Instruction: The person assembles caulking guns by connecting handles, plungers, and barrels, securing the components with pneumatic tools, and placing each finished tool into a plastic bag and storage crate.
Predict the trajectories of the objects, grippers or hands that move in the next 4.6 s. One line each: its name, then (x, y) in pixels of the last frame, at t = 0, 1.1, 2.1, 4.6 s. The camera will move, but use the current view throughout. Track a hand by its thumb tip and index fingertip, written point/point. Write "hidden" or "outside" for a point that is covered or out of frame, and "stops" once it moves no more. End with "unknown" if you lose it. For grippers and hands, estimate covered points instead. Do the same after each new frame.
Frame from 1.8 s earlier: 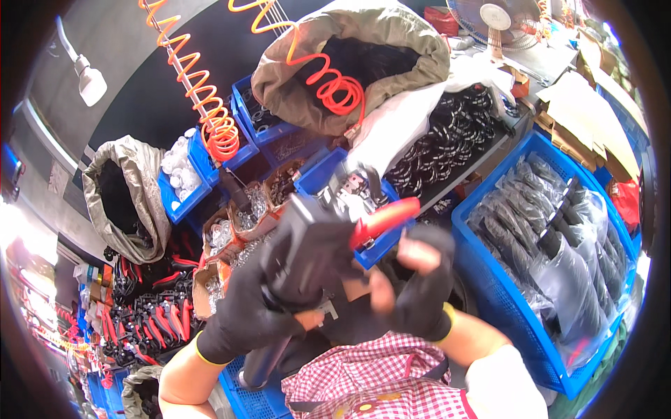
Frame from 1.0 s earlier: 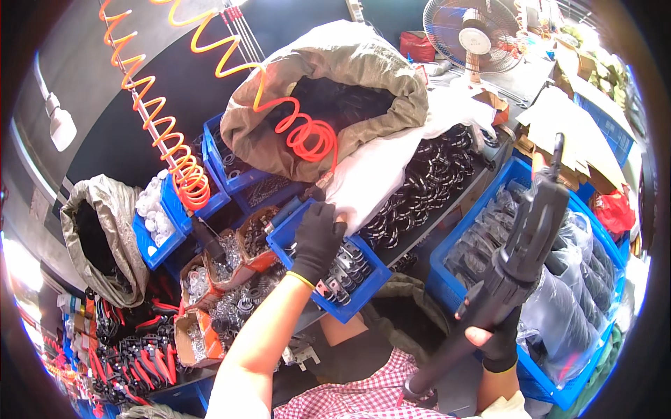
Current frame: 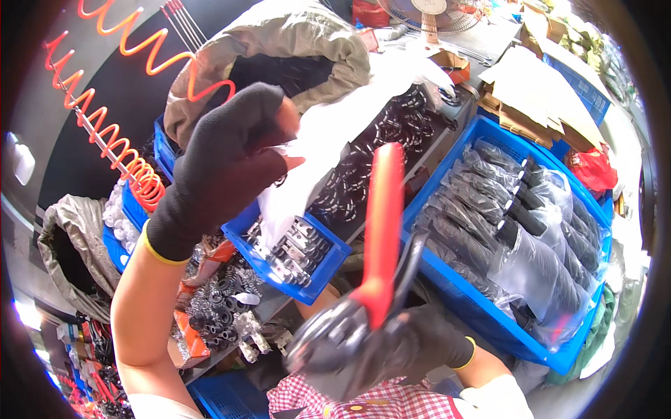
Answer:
assembled black caulking gun with barrel: (356, 335) (395, 226) (527, 301) hidden
translucent plastic bag: (315, 152) (463, 184) (506, 303) hidden
left hand: (295, 162)/(284, 147) (397, 326)/(380, 275) (459, 346)/(479, 333) (149, 365)/(140, 363)
right hand: (388, 368)/(376, 322) (453, 219)/(456, 199) (548, 292)/(554, 276) (372, 268)/(387, 251)

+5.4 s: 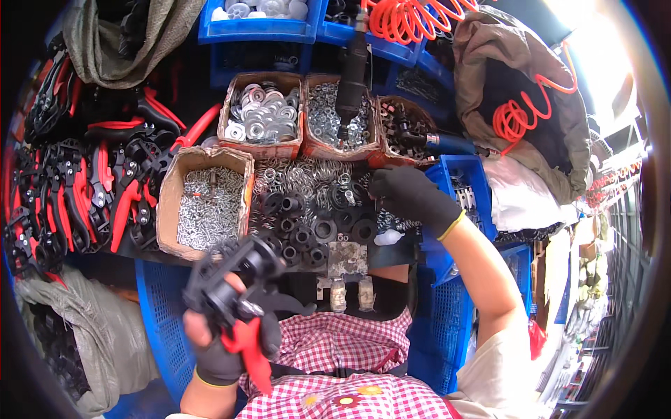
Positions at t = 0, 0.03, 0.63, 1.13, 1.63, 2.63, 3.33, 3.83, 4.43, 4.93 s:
black gun handle with red trigger: (237, 293) (246, 294) (348, 270) (347, 264) (368, 252) (465, 307) (466, 306) (471, 313) (506, 354) (504, 317)
flat metal release plate: hidden hidden hidden hidden hidden (445, 254) (461, 307) (451, 297) (467, 303) (482, 310)
steel plunger rod: hidden hidden hidden hidden hidden hidden hidden hidden (561, 252) (554, 275)
left hand: (213, 321)/(241, 272) (208, 307)/(244, 267) (338, 272)/(338, 253) (337, 258)/(334, 248) (346, 281)/(333, 248) (443, 304)/(436, 289) (448, 295)/(444, 283) (443, 312)/(440, 285) (437, 391)/(425, 336) (478, 339)/(473, 304)
right hand: (379, 202)/(374, 193) (382, 203)/(376, 196) (361, 285)/(363, 265) (374, 180)/(373, 173) (366, 278)/(387, 250) (447, 272)/(448, 252) (451, 324)/(472, 311) (454, 327)/(472, 303) (547, 269)/(558, 261) (533, 319)/(539, 306)

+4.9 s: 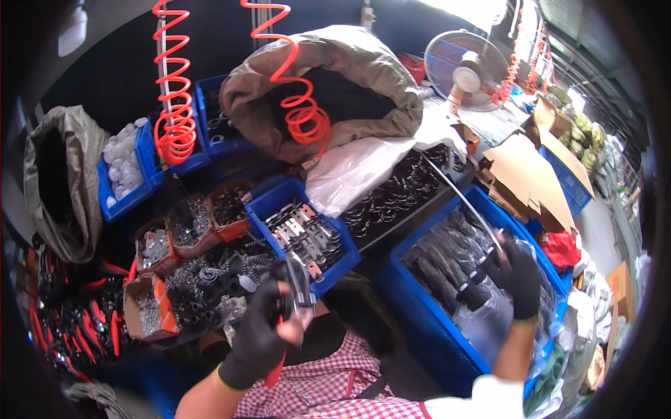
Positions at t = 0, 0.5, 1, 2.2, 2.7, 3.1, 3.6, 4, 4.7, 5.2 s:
black gun handle with red trigger: (291, 293) (183, 212) (126, 224) (133, 308) (239, 365) (267, 343) (253, 354) stops
flat metal release plate: (301, 296) (203, 217) (147, 244) hidden hidden hidden hidden hidden hidden hidden
steel plunger rod: (462, 200) (277, 279) (172, 283) (162, 354) (231, 357) (243, 329) stops
round black barrel cap: hidden hidden hidden hidden hidden hidden hidden hidden (122, 364) (234, 325)
small white glue bottle: (247, 283) (247, 283) (247, 283) (247, 283) (247, 283) (247, 283) (247, 283) (247, 283) (247, 283) (263, 279)
left hand: (305, 324)/(298, 295) (202, 231)/(182, 212) (146, 251)/(133, 223) (166, 335)/(137, 303) (260, 401)/(238, 368) (286, 369)/(285, 368) (90, 395)/(84, 393) unknown
right hand: (500, 256)/(497, 238) (387, 339)/(376, 328) (232, 229)/(227, 227) (228, 367)/(211, 344) (270, 367)/(273, 360) (261, 303)/(268, 301) (241, 309)/(230, 297) (237, 298)/(225, 285) (262, 301)/(264, 289) (263, 289)/(266, 274)

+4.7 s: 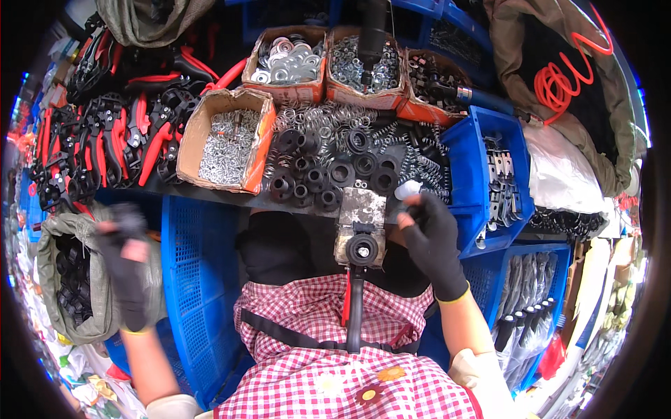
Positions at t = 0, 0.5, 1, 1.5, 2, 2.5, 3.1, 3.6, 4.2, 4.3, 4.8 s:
round black barrel cap: (128, 222) (368, 253) stops
small white glue bottle: (408, 190) (408, 191) (416, 209) (404, 186) (427, 210) (431, 233) (431, 233) (429, 238) (407, 197) (404, 188) (400, 191)
black threaded flanged bushing: hidden hidden (330, 198) (370, 187) (367, 196) (371, 206) (365, 205) (366, 212) (325, 252) (350, 259) (369, 255)
left hand: (124, 249)/(111, 230) (371, 282)/(344, 234) (344, 239)/(322, 197) (371, 201)/(363, 166) (371, 220)/(349, 176) (363, 228)/(363, 206) (368, 219)/(354, 192) (325, 204)/(387, 218) (341, 272)/(329, 230) (354, 278)/(347, 239) (361, 269)/(372, 247)
right hand: (395, 219)/(405, 205) (394, 198)/(411, 185) (398, 215)/(413, 200) (400, 200)/(400, 169) (422, 216)/(430, 197) (408, 237)/(432, 215) (410, 241)/(434, 221) (406, 243)/(430, 224) (398, 207)/(412, 184) (400, 199)/(411, 173) (462, 97)/(462, 81)

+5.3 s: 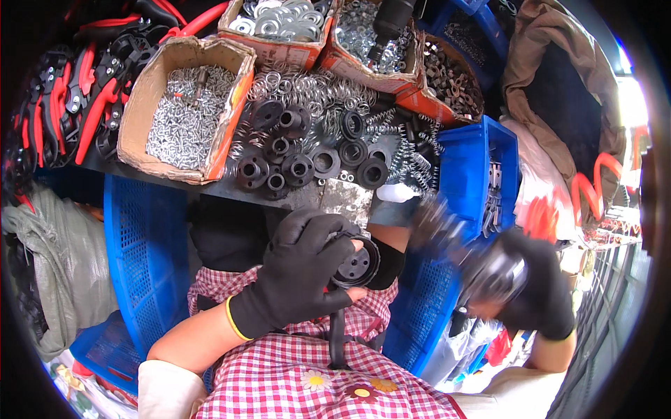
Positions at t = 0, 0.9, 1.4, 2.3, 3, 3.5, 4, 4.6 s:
steel plunger rod: (348, 259) (348, 259) (348, 259) (348, 259) (348, 259) (345, 255) (329, 255) (407, 296)
blue pneumatic ratchet wrench: (484, 267) (420, 290) (416, 277) (400, 309) (497, 147) (502, 112) stops
left hand: (351, 286)/(356, 245) (364, 285)/(356, 229) (369, 286)/(347, 230) (378, 284)/(355, 233) (358, 281)/(357, 228) (369, 269)/(352, 228) (359, 266)/(336, 227) (341, 271)/(384, 243)
right hand: (471, 308)/(493, 241) (406, 308)/(410, 280) (404, 300)/(405, 272) (387, 334)/(387, 310) (479, 176)/(493, 149) (336, 271)/(326, 256) (301, 254)/(293, 240) (358, 52)/(355, 50)

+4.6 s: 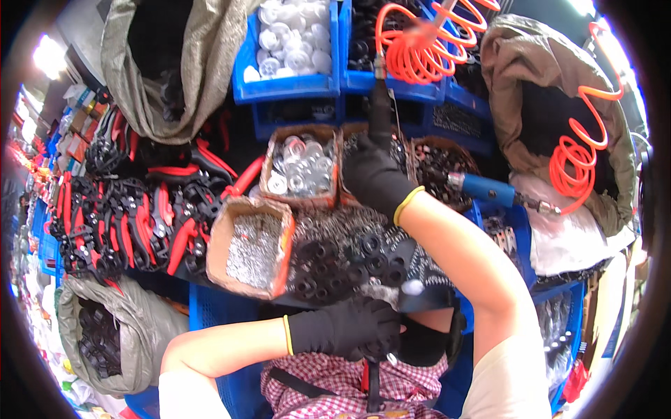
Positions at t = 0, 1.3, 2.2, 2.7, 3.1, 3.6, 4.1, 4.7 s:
round metal washer: hidden hidden (339, 308) (342, 309) (347, 315) (390, 354) hidden hidden
white plastic piston disc: hidden hidden (349, 332) (348, 332) (330, 333) (363, 360) (384, 361) (383, 353)
left hand: (371, 347)/(402, 324) (272, 177)/(268, 164) (329, 308)/(347, 309) (336, 309)/(341, 302) (339, 314)/(339, 306) (396, 365)/(399, 339) (391, 392)/(408, 358) (336, 340)/(310, 312)
right hand: (363, 178)/(360, 176) (388, 365)/(393, 335) (361, 386)/(365, 354) (386, 385)/(392, 346) (376, 363)/(376, 339) (366, 172)/(365, 171) (385, 290)/(391, 281) (401, 374)/(414, 351)

